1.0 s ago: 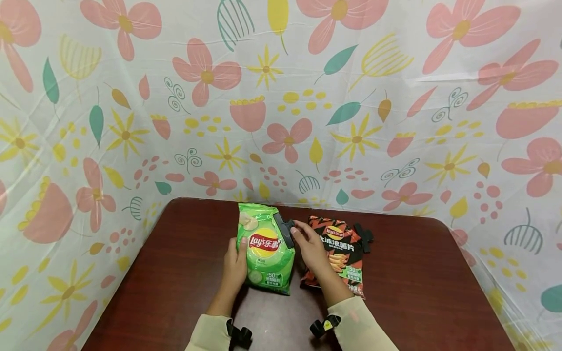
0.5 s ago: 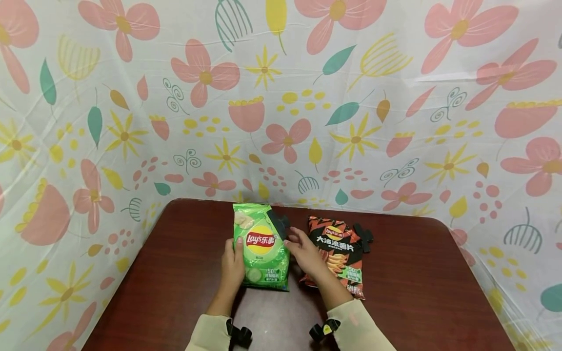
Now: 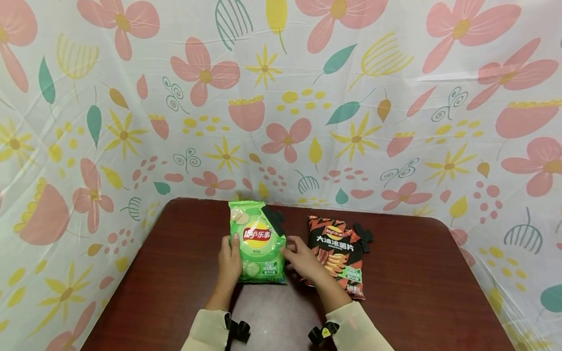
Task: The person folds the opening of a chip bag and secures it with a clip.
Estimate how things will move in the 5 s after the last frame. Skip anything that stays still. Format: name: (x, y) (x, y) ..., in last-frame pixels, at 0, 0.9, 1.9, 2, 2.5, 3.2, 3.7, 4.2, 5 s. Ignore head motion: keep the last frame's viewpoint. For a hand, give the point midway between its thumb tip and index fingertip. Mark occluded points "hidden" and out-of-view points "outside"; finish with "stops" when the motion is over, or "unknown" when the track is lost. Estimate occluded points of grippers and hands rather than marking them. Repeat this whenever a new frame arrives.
left hand: (246, 236) (248, 233) (252, 237) (252, 237) (252, 236) (250, 232) (256, 231) (261, 232) (273, 234)
right hand: (293, 242) (289, 246) (285, 250) (285, 250) (285, 249) (289, 244) (295, 240) (301, 237) (319, 238)

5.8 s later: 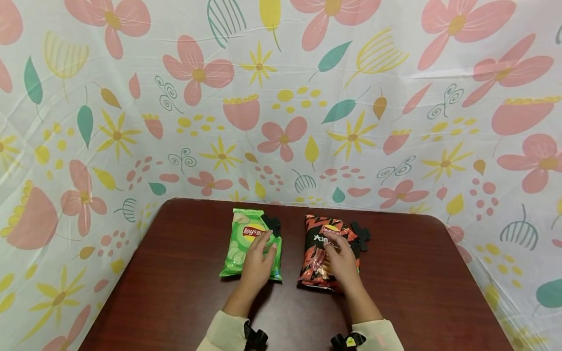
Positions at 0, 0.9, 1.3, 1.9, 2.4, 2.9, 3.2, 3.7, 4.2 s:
left hand: (284, 236) (298, 238) (304, 242) (310, 248) (315, 254) (317, 254) (316, 254) stops
right hand: (334, 237) (351, 238) (358, 240) (362, 243) (368, 244) stops

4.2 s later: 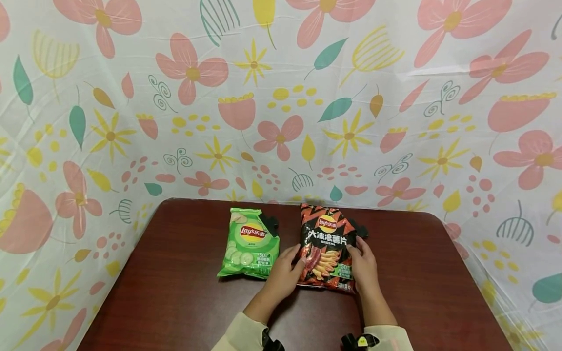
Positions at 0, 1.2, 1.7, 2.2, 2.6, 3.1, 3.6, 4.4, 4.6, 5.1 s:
red and black Lay's chip bag: (326, 247) (315, 243) (312, 242) (311, 242) (310, 242) (309, 242) (306, 243) stops
left hand: (312, 250) (301, 245) (298, 244) (296, 243) (295, 243) (289, 236) (277, 218) (292, 204) (297, 204) (310, 208)
right hand: (364, 240) (353, 233) (351, 228) (350, 227) (350, 225) (349, 226) (347, 227) (343, 225) stops

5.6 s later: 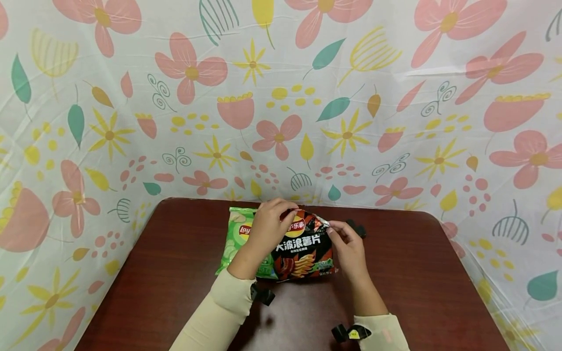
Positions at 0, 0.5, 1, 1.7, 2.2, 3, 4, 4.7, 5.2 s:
right hand: (337, 226) (337, 222) (334, 227) (333, 228) (333, 230) (340, 227) (361, 228) (373, 230) (372, 231)

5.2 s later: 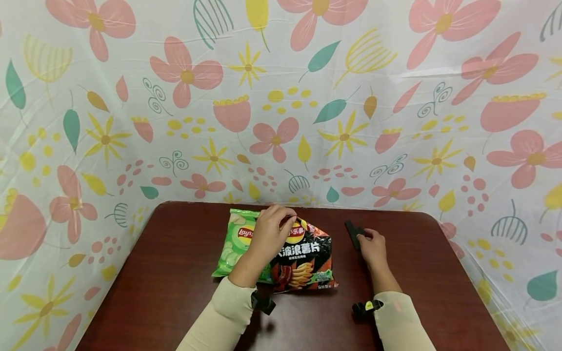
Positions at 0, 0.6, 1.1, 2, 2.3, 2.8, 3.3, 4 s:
black bag clip: (354, 235) (353, 236) (355, 239) (350, 236) (347, 234) (342, 230) (339, 229) (335, 233)
right hand: (371, 232) (369, 233) (371, 234) (364, 225) (361, 225) (357, 223) (353, 221) (349, 225)

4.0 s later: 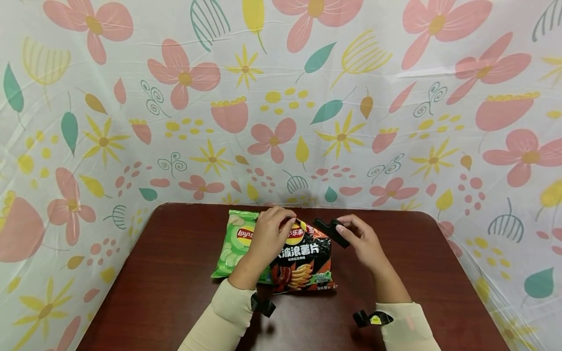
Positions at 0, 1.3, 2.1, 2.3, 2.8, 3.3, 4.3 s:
black bag clip: (332, 232) (323, 234) (318, 233) stops
left hand: (306, 218) (306, 218) (305, 215) (306, 215) (306, 215) (306, 215) (295, 212)
right hand: (347, 224) (337, 225) (332, 225) (330, 224) (328, 224) (327, 224) (334, 226)

